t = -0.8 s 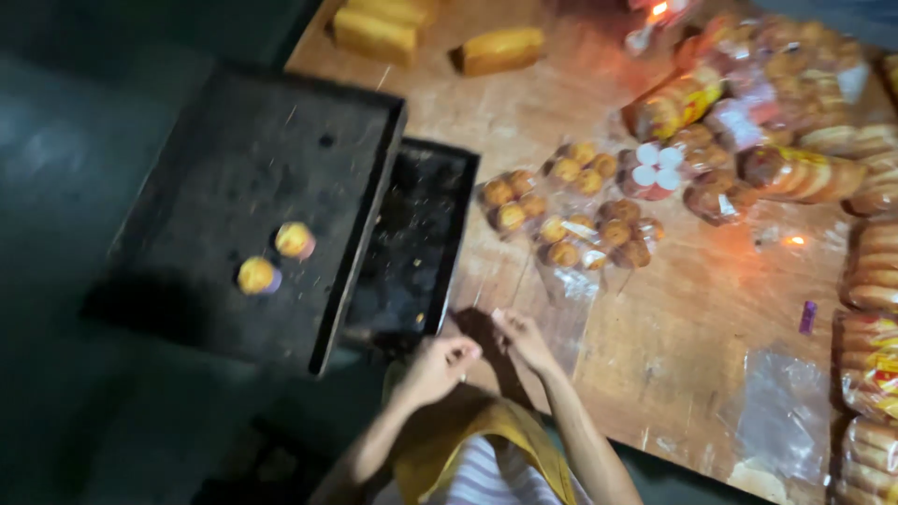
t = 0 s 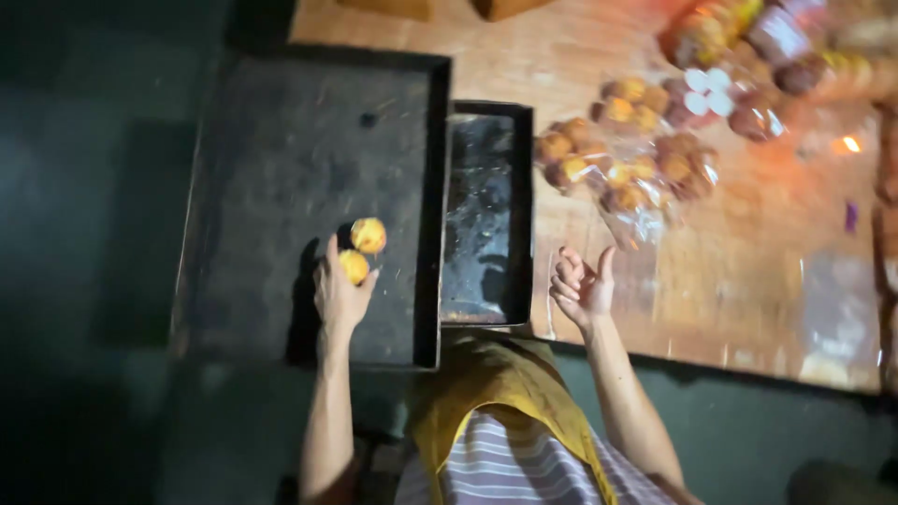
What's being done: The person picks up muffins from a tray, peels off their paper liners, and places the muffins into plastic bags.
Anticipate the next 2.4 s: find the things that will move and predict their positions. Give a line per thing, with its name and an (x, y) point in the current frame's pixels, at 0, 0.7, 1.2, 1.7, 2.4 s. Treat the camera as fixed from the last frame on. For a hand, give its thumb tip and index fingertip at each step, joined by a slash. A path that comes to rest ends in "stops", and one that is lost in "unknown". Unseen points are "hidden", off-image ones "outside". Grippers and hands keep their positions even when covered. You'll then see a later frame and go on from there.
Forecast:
muffin in purple paper liner: (352, 267) (385, 250) (416, 234) stops
left hand: (376, 276)/(331, 236) (396, 234)/(358, 198) (715, 324)/(695, 241) (798, 220)/(762, 136) (663, 254)/(642, 214)
right hand: (619, 252)/(569, 254) (676, 311)/(633, 302) (884, 270)/(787, 233) (775, 270)/(713, 276) (669, 274)/(663, 296)

